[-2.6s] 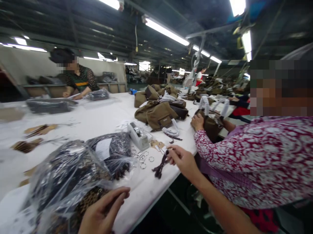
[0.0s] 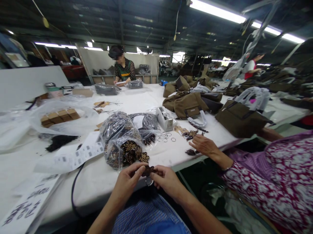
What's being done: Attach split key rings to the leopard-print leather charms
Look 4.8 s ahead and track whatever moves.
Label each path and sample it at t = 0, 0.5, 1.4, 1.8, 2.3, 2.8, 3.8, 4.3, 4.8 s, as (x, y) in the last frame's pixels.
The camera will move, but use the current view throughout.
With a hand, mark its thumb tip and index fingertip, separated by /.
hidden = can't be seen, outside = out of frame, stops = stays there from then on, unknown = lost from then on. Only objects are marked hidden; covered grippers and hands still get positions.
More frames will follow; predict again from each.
leopard-print leather charm: (148, 171) (150, 171) (150, 173) (147, 178) (149, 179) (147, 184) (144, 184) (146, 180) (148, 180)
silver split key ring: (149, 181) (152, 181) (153, 184) (156, 172) (152, 171) (150, 172) (150, 174) (152, 171) (152, 172)
left hand: (145, 168)/(148, 166) (145, 171)/(147, 169) (145, 171)/(142, 174) (143, 174)/(144, 175) (150, 174)/(148, 176) (149, 171)/(148, 174) (149, 172)/(147, 176) (146, 173)/(147, 175) (148, 175)/(148, 179)
right hand: (149, 174)/(149, 175) (152, 175)/(151, 176) (153, 178)/(150, 178) (158, 168)/(156, 167) (156, 168)/(153, 168) (155, 169)/(151, 166) (153, 173)/(149, 169) (154, 169)/(155, 170) (153, 169)/(151, 169)

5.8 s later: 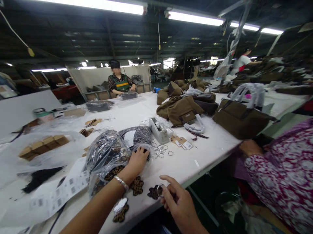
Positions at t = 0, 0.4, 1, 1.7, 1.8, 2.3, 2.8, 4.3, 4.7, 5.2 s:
leopard-print leather charm: (155, 192) (162, 193) (165, 194) (158, 186) (156, 186) hidden hidden (168, 148) stops
silver split key ring: (160, 190) (167, 190) (170, 192) (164, 185) (163, 182) (153, 196) (150, 200) hidden hidden hidden
dark braided leather strap: hidden (149, 162) (153, 182) (144, 170) (142, 171) (150, 213) (151, 204) (182, 158) stops
silver split key ring: hidden hidden hidden hidden hidden hidden hidden hidden (165, 158) (145, 197)
left hand: (143, 156)/(150, 152) (147, 163)/(150, 162) (149, 185)/(150, 188) (138, 156)/(139, 155) (135, 162)/(140, 160) (147, 200)/(151, 197) (147, 205)/(148, 196) (137, 190)/(139, 180) (138, 189)/(140, 177) (139, 186)/(140, 184)
right hand: (163, 186)/(160, 178) (168, 189)/(163, 183) (169, 191)/(164, 184) (167, 183)/(163, 178) (165, 180)/(161, 176) (153, 189)/(150, 186) (150, 205)/(145, 189) (162, 155)/(162, 153) (164, 156)/(163, 156) (147, 197)/(144, 181)

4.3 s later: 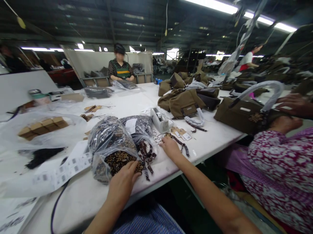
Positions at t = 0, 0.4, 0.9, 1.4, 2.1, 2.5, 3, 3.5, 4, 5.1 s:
leopard-print leather charm: (138, 168) (139, 167) (136, 168) (142, 176) (118, 194) (138, 198) (139, 195) (141, 194) hidden (158, 175)
silver split key ring: hidden (164, 146) (146, 177) (147, 184) (148, 178) (147, 180) (145, 187) (147, 187) (148, 190) (162, 176)
left hand: (137, 172)/(139, 164) (138, 171)/(140, 161) (139, 168)/(140, 166) (137, 178)/(140, 174) (127, 176)/(130, 176) (139, 184)/(140, 179) (140, 188)/(144, 186) (138, 188)/(143, 187) (143, 192)/(145, 193) (144, 159)/(152, 155)
right hand: (161, 143)/(161, 142) (164, 144)/(162, 144) (148, 177)/(144, 164) (146, 178)/(145, 179) (149, 174)/(150, 175) (149, 178)/(150, 178) (149, 184)/(147, 185) (149, 182)/(151, 187) (147, 182)/(149, 186) (163, 170)/(160, 163)

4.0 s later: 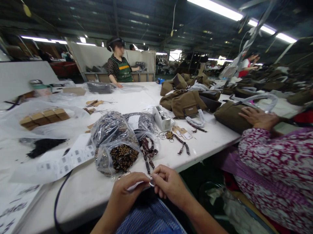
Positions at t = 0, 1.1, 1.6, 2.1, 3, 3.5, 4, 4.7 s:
leopard-print leather charm: hidden (160, 170) (158, 169) (155, 176) (158, 172) (160, 169) (172, 137) (166, 135)
silver split key ring: (152, 183) (165, 170) (161, 171) (159, 175) (154, 184) hidden hidden hidden
dark braided leather strap: hidden (155, 150) (163, 154) (155, 166) (151, 193) (164, 157) (167, 148) (168, 148)
left hand: (147, 183)/(149, 185) (147, 154)/(155, 151) (155, 157)/(162, 154) (143, 164)/(143, 158) (151, 182)/(155, 181) (157, 172)/(158, 161) (137, 147)/(138, 145) (127, 181)/(127, 172)
right hand: (151, 174)/(152, 180) (167, 165)/(163, 159) (163, 165)/(163, 151) (158, 172)/(154, 169) (156, 175)/(153, 178) (163, 168)/(160, 164) (168, 140)/(165, 137) (160, 139)/(159, 140)

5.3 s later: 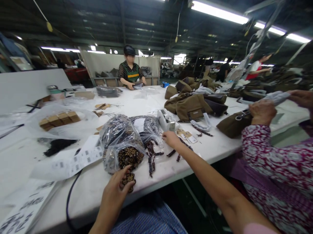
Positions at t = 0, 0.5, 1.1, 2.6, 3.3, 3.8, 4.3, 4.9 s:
leopard-print leather charm: (128, 181) (141, 178) (144, 185) (147, 178) (145, 180) (148, 183) (150, 188) (152, 190)
silver split key ring: (163, 137) (144, 188) (149, 193) (151, 183) (154, 176) (152, 180) (156, 179) (157, 184)
left hand: (131, 180)/(130, 166) (142, 175)/(141, 168) (141, 180)/(143, 177) (144, 177)/(145, 173) (142, 179)/(145, 179) (145, 188)/(151, 184) (149, 185)/(152, 184) (152, 184)/(153, 186)
right hand: (163, 137)/(162, 137) (144, 185)/(142, 184) (149, 187)/(152, 194) (151, 178)/(151, 180) (155, 172)/(153, 172) (157, 172)/(152, 179) (157, 173)/(157, 177) (156, 175)/(158, 182)

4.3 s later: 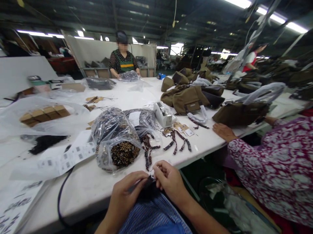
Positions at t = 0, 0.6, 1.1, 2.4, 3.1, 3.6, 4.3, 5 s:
leopard-print leather charm: (146, 183) (148, 185) hidden hidden (166, 163) (176, 136) stops
silver split key ring: (153, 174) (153, 179) (161, 175) (159, 171) (171, 152) hidden hidden hidden
dark braided leather strap: (148, 159) (148, 159) hidden hidden (171, 156) (170, 138) stops
dark braided leather strap: hidden hidden hidden (145, 147) (145, 147) (145, 147) (145, 147) (144, 158)
left hand: (145, 181)/(148, 179) (148, 179)/(149, 181) (155, 156)/(156, 155) (155, 175)/(157, 174) (163, 155)/(164, 151) (141, 148)/(145, 147) (134, 156)/(138, 155) (145, 139)/(153, 137)
right hand: (154, 168)/(153, 172) (153, 170)/(155, 177) (162, 166)/(159, 161) (160, 164)/(159, 169) (173, 147)/(169, 148) (150, 139)/(147, 139) (161, 128)/(159, 128) (168, 129)/(165, 130)

